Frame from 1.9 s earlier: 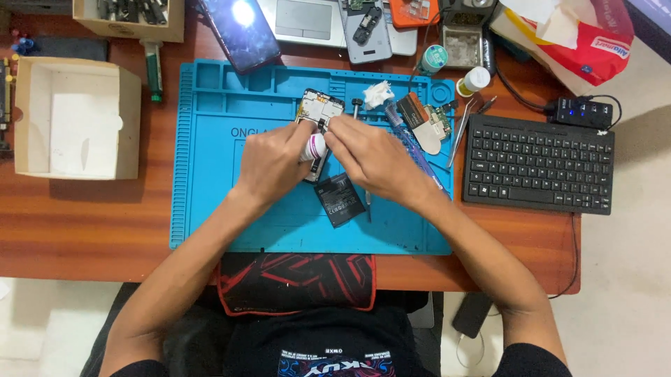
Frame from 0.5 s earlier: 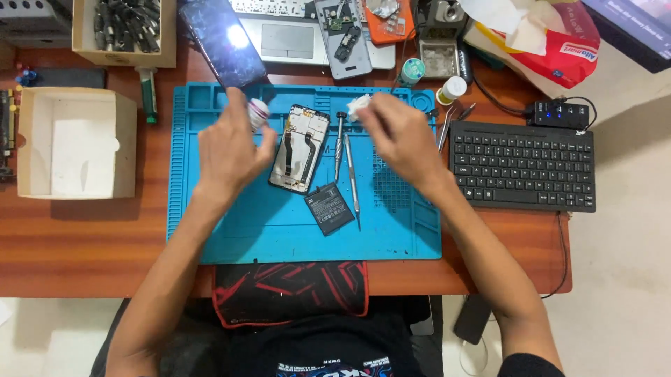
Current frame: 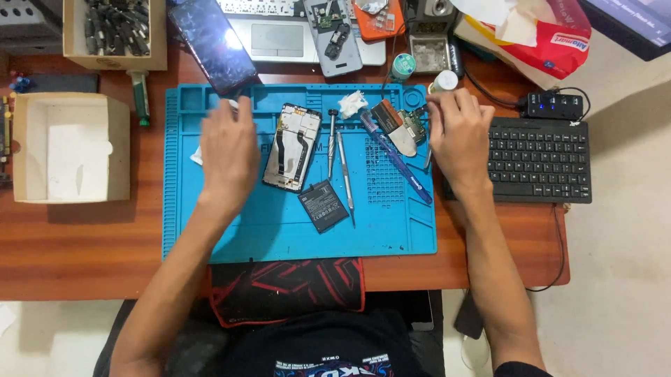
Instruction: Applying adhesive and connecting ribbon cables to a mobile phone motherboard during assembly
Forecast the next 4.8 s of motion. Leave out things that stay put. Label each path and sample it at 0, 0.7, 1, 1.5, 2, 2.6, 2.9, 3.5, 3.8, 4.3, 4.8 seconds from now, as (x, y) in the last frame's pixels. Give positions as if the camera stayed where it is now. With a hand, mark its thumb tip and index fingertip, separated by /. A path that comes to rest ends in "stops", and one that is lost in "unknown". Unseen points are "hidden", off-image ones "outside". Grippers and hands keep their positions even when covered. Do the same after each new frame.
opened phone frame with ribbon cables: (292, 148) (300, 145) (304, 148) (320, 167) (280, 144) (294, 152) (297, 156) (279, 159) stops
green phone motherboard: (413, 126) (416, 114) (397, 129) (352, 169) (411, 119) (400, 115) (345, 151) (298, 139) (286, 131) (291, 132) (294, 133)
silver phone back cover with small parts: (334, 37) (334, 37) (334, 37) (334, 37) (334, 37) (334, 37) (334, 37) (334, 37) (334, 37) (336, 37) (361, 157)
left hand: (246, 133)/(245, 107) (308, 147)/(300, 125) (313, 142)/(299, 123) (331, 164)/(323, 142) (287, 139)/(286, 118) (287, 138)/(284, 113) (281, 135)/(288, 114) (285, 127)/(284, 106) (272, 118)/(273, 109) (276, 120)/(280, 113) (279, 121)/(286, 110)
right hand: (431, 100)/(429, 100) (420, 114)/(428, 113) (407, 144)/(403, 149) (371, 174)/(364, 177) (421, 121)/(425, 120) (409, 123)/(415, 122) (355, 160)/(358, 157) (312, 141)/(315, 126) (315, 61)/(348, 20) (332, 69)/(359, 24) (364, 193)/(381, 157)

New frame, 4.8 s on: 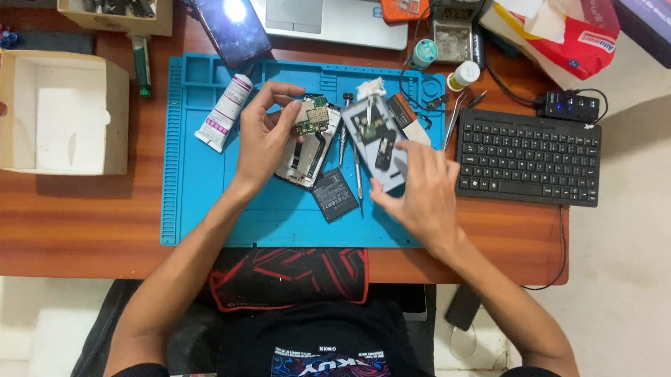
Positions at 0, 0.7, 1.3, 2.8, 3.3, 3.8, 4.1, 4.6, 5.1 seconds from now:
green phone motherboard: (311, 115) (325, 122) (325, 120) (329, 139) (325, 141) (326, 143) (338, 147) (341, 158) (342, 162)
left hand: (297, 101)/(305, 90) (316, 119)/(318, 88) (321, 137)/(329, 97) (332, 147)/(334, 119) (323, 148)/(358, 124) (336, 150)/(333, 136) (343, 157)/(341, 158) (342, 156)/(346, 138) (341, 153)/(349, 146)
right hand: (377, 183)/(398, 147) (369, 136)/(369, 128) (373, 141)/(375, 144) (379, 142)/(371, 139) (384, 141)/(375, 136) (388, 137)/(382, 134) (377, 136)/(377, 130) (361, 149)/(362, 135) (357, 153)/(356, 142)

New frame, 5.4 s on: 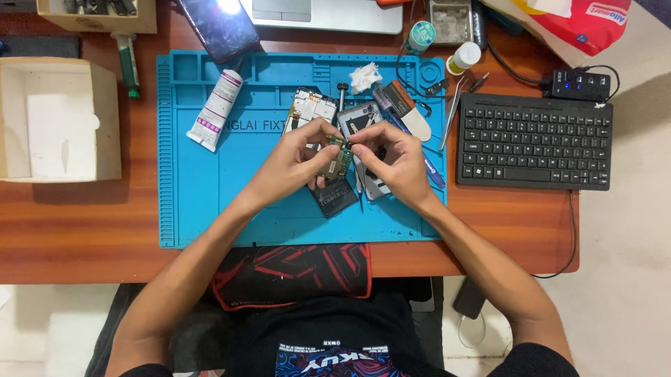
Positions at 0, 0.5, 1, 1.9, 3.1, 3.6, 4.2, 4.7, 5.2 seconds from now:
green phone motherboard: (338, 158) (338, 158) (338, 162) (338, 151) (320, 122) (320, 118) (320, 120) (324, 122) (329, 132)
left hand: (337, 150)/(344, 139) (336, 149)/(343, 138) (339, 151)/(343, 146) (341, 146)/(347, 141) (325, 130)/(313, 121) (322, 125)/(313, 116) (322, 127)/(312, 119) (327, 133)/(315, 117) (314, 144)/(323, 141)
right hand: (354, 148)/(350, 138) (354, 151)/(350, 140) (351, 153)/(349, 142) (353, 153)/(350, 143) (398, 112)/(393, 103) (388, 114)/(378, 107) (365, 144)/(366, 139) (364, 144)/(363, 139) (374, 138)/(366, 138)

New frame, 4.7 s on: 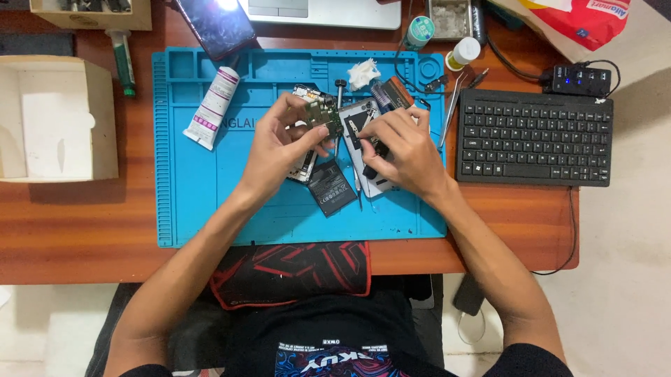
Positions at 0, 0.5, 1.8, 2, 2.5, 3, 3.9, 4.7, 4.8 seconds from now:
green phone motherboard: (322, 118) (327, 128) (334, 145) (334, 146) (333, 146) (328, 147) (327, 142) (328, 147) (328, 147)
left hand: (325, 130)/(313, 113) (312, 141)/(321, 138) (342, 144)/(349, 129) (341, 145)/(349, 129) (341, 145)/(347, 129) (338, 147)/(341, 137) (335, 142)/(339, 133) (337, 146)/(345, 134) (339, 148)/(346, 134)
right hand: (363, 140)/(362, 136) (373, 134)/(364, 134) (355, 140)/(352, 138) (353, 141)/(350, 139) (352, 144)/(349, 143) (348, 151)/(344, 148) (358, 157)/(355, 152) (357, 153)/(353, 147) (356, 153)/(351, 146)

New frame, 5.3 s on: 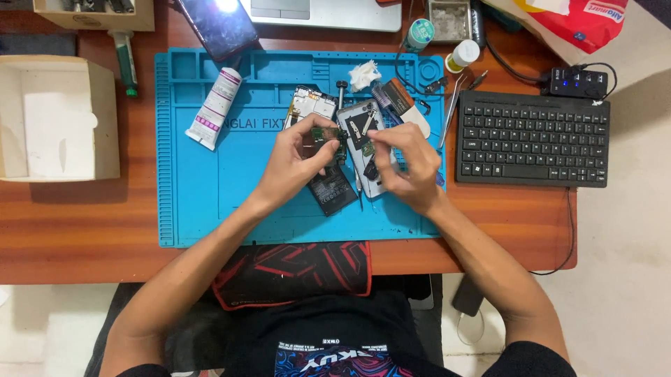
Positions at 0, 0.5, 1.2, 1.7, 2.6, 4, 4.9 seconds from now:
opened phone frame with ribbon cables: (307, 130) (307, 130) (307, 130) (310, 137) (331, 149) (341, 155) (343, 153)
green phone motherboard: (328, 143) (332, 143) (363, 130) (361, 129) (359, 119) (352, 123) (351, 125)
left hand: (335, 143)/(340, 133) (333, 144)/(347, 122) (285, 126)/(283, 91) (304, 140)/(281, 93) (331, 139)/(334, 124) (329, 123)/(344, 129) (327, 120)/(345, 131)
right hand: (377, 139)/(369, 135) (384, 129)/(382, 121) (383, 129)/(382, 126) (381, 131)/(380, 126) (369, 130)/(380, 107) (365, 137)/(369, 110) (361, 144)/(368, 107)

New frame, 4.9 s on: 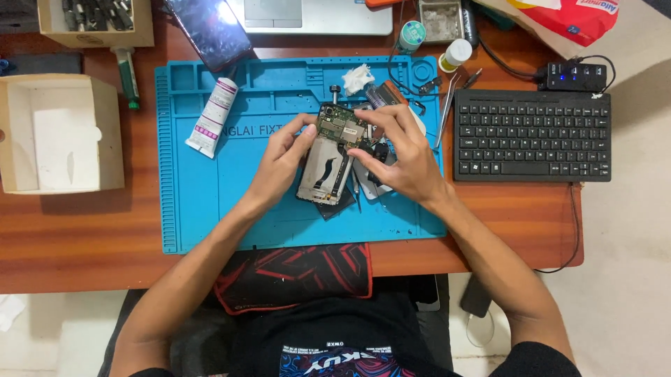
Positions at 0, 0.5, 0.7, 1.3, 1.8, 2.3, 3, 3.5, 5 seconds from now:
left hand: (317, 123)/(335, 133) (320, 125)/(338, 136) (321, 125)/(338, 135) (320, 133)/(335, 143) stops
right hand: (352, 146)/(357, 109) (353, 145)/(356, 110) (354, 147)/(356, 112) (389, 110)/(367, 102) (365, 131)/(360, 135) (369, 127)/(364, 135) (365, 134)/(361, 137) (359, 135)/(358, 109) (357, 138)/(360, 117)

